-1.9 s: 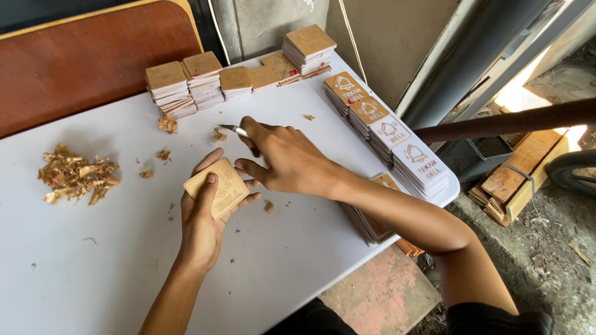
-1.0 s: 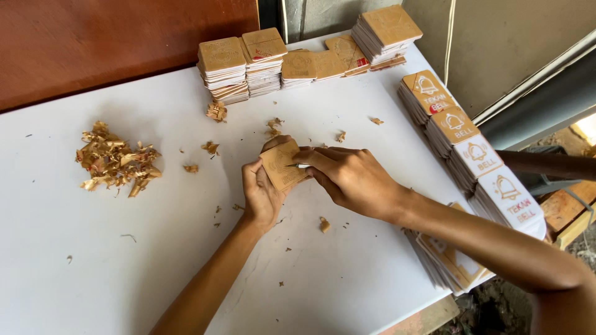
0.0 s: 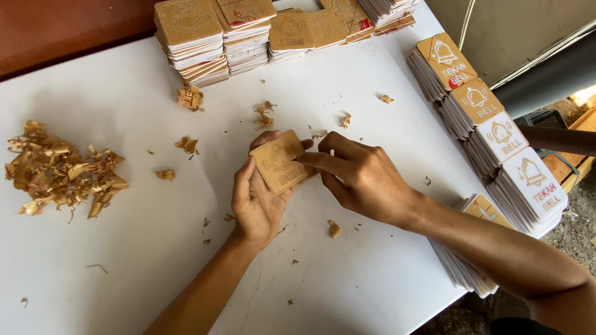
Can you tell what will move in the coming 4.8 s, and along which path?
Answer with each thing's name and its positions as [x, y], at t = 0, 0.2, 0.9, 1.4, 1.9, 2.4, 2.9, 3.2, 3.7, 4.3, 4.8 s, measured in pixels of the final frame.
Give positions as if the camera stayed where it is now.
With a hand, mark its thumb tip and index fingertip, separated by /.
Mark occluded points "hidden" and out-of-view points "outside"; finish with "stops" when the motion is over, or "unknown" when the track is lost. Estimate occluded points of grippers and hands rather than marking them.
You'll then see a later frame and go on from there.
square bell sign with brown backing paper: [282, 162] [279, 160] [294, 165] [295, 164] [297, 164] [295, 164] [295, 164] [295, 165] [301, 167] [302, 169] [292, 164]
left hand: [248, 157]/[276, 132] [240, 152]/[272, 128] [259, 153]/[296, 132] [265, 158]/[296, 132] [267, 157]/[300, 130] [266, 157]/[298, 131] [269, 158]/[299, 133] [270, 157]/[300, 132] [279, 160]/[311, 142] [281, 160]/[314, 145] [268, 158]/[301, 134]
right hand: [323, 166]/[303, 162] [321, 168]/[297, 163] [324, 170]/[302, 161] [325, 169]/[298, 156] [329, 172]/[301, 160] [320, 171]/[295, 160] [313, 168]/[294, 157] [309, 168]/[285, 158] [318, 167]/[294, 153] [328, 164]/[300, 153] [355, 131]/[331, 114]

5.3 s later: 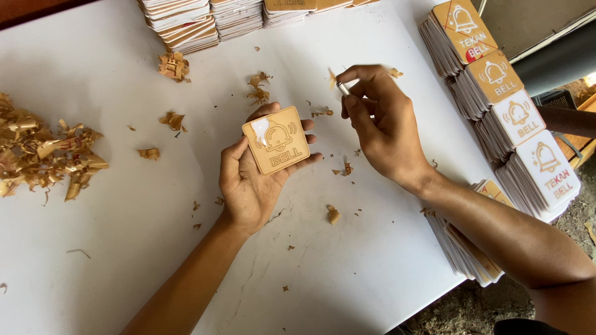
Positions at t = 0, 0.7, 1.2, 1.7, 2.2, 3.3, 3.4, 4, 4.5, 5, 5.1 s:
square bell sign with brown backing paper: [277, 140] [281, 141] [284, 142] [287, 149] [284, 155] [294, 178] [294, 178] [290, 176] [299, 175] [279, 146] [274, 141]
silver craft knife: [346, 92] hidden hidden hidden [361, 103] [344, 121] [344, 121] [348, 117] [347, 117] [346, 115] [342, 120]
left hand: [247, 136]/[280, 107] [253, 137]/[284, 106] [259, 135]/[287, 102] [264, 140]/[294, 109] [272, 151]/[290, 111] [289, 196]/[320, 149] [286, 197]/[317, 146] [286, 193]/[316, 133] [282, 199]/[317, 130] [239, 133]/[280, 104] [234, 131]/[273, 99]
right hand: [351, 99]/[340, 76] [328, 134]/[303, 121] [333, 141]/[304, 122] [322, 135]/[298, 121] [343, 107]/[345, 83] [315, 146]/[316, 138] [318, 140]/[314, 135] [327, 129]/[311, 125] [324, 131]/[313, 125] [349, 121]/[333, 110] [346, 127]/[336, 115]

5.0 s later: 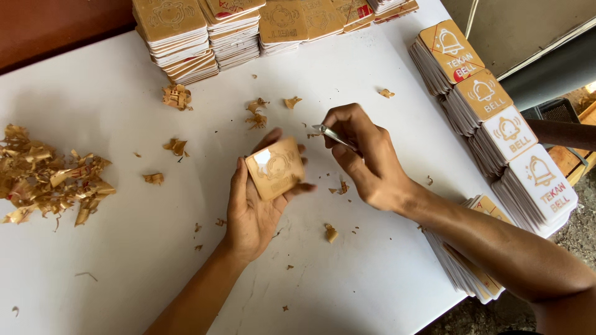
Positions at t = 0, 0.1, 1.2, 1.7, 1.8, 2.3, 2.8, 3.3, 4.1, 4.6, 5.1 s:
square bell sign with brown backing paper: [276, 168] [270, 164] [264, 167] [265, 166] [264, 167] [262, 167] [251, 168] stops
silver craft knife: [337, 139] [334, 143] [312, 175] [312, 177] [311, 179] [311, 184] [310, 190] [310, 191] [310, 193] [307, 194] [304, 195]
left hand: [237, 159]/[276, 129] [232, 157]/[269, 125] [228, 164]/[271, 132] [231, 163]/[263, 130] [231, 162]/[262, 131] [227, 165]/[256, 134] [218, 166]/[237, 143] [220, 168]/[237, 145] [216, 169]/[231, 146] [216, 169]/[228, 148] [216, 168]/[233, 140]
right hand: [340, 145]/[325, 135] [338, 150]/[328, 139] [309, 184]/[280, 181] [307, 187]/[280, 181] [304, 188]/[279, 181] [300, 188]/[276, 180] [309, 196]/[275, 192] [314, 197]/[276, 193] [319, 200]/[278, 190] [305, 199]/[273, 191] [295, 203]/[267, 192]

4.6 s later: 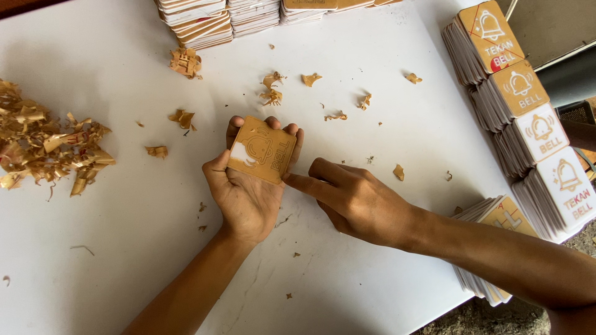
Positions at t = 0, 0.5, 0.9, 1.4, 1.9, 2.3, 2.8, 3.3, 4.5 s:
square bell sign with brown backing paper: [262, 151] [265, 150] [269, 152] [269, 152] [270, 160] [271, 163] [268, 167] stops
silver craft knife: [323, 183] [320, 184] [317, 185] [317, 186] [317, 192] [317, 192] [317, 192] hidden [361, 123]
left hand: [228, 149]/[243, 127] [229, 148]/[249, 118] [231, 151]/[239, 86] [232, 150]/[244, 86] [233, 151]/[264, 92] [236, 153]/[276, 108] [205, 146]/[291, 116] [193, 153]/[291, 117] [193, 154]/[274, 120]
right hand: [320, 188]/[287, 177] [310, 192]/[281, 178] [314, 193]/[279, 184] [313, 194]/[279, 185] [312, 196]/[278, 191] [313, 197]/[276, 192] [315, 196]/[278, 194] [313, 194]/[281, 187] [362, 131]/[349, 105]

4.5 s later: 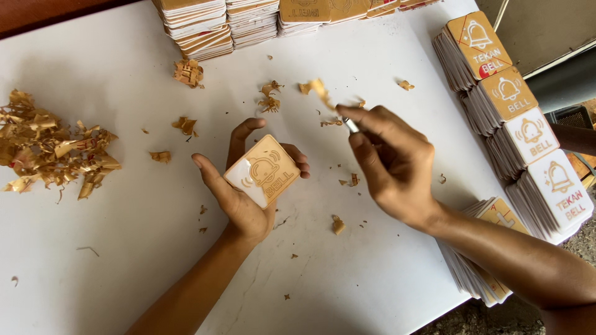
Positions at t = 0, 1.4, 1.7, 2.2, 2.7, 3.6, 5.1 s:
square bell sign with brown backing paper: [263, 171] [265, 173] [258, 145] [263, 146] [264, 146] [264, 148] [271, 153]
silver craft knife: [352, 127] [340, 119] [333, 136] [327, 163] [327, 168] hidden [312, 174]
left hand: [193, 157]/[270, 125] [228, 166]/[263, 99] [212, 141]/[249, 107] [217, 140]/[257, 115] [218, 141]/[255, 120] [215, 143]/[256, 108] [225, 137]/[276, 102]
right hand: [353, 134]/[340, 110] [344, 131]/[339, 98] [336, 143]/[322, 124] [332, 170]/[292, 165] [334, 173]/[293, 165] [318, 178]/[286, 166] [319, 180]/[287, 168]

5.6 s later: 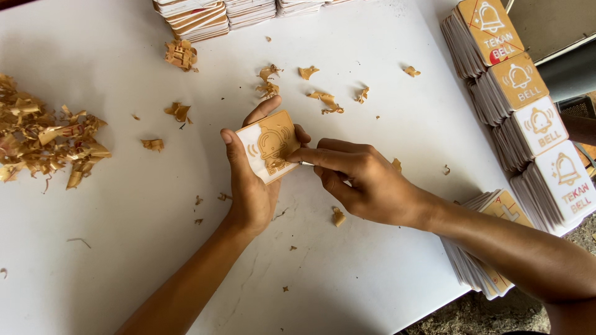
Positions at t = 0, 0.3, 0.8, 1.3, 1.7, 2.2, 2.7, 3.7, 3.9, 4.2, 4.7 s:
square bell sign with brown backing paper: [269, 147] [265, 146] [276, 151] [274, 156] [265, 146] [257, 139] [264, 137] [270, 148] [268, 147] [265, 147] [270, 147]
silver craft knife: [310, 164] [318, 154] [334, 134] [340, 112] [330, 145] [328, 146] [326, 147] [324, 153] [324, 155] [323, 157] [320, 153]
left hand: [221, 132]/[280, 97] [213, 131]/[271, 97] [231, 133]/[286, 98] [226, 131]/[277, 87] [217, 132]/[265, 85] [207, 134]/[249, 83] [218, 133]/[258, 86] [224, 151]/[268, 90] [226, 147]/[264, 89] [214, 140]/[257, 84] [222, 139]/[268, 91]
right hand: [325, 172]/[290, 156] [331, 164]/[296, 146] [343, 141]/[316, 124] [347, 123]/[348, 64] [333, 149]/[313, 131] [328, 153]/[299, 138] [330, 149]/[304, 133] [331, 157]/[299, 145] [335, 152]/[313, 133] [336, 165]/[304, 138] [324, 158]/[301, 133]

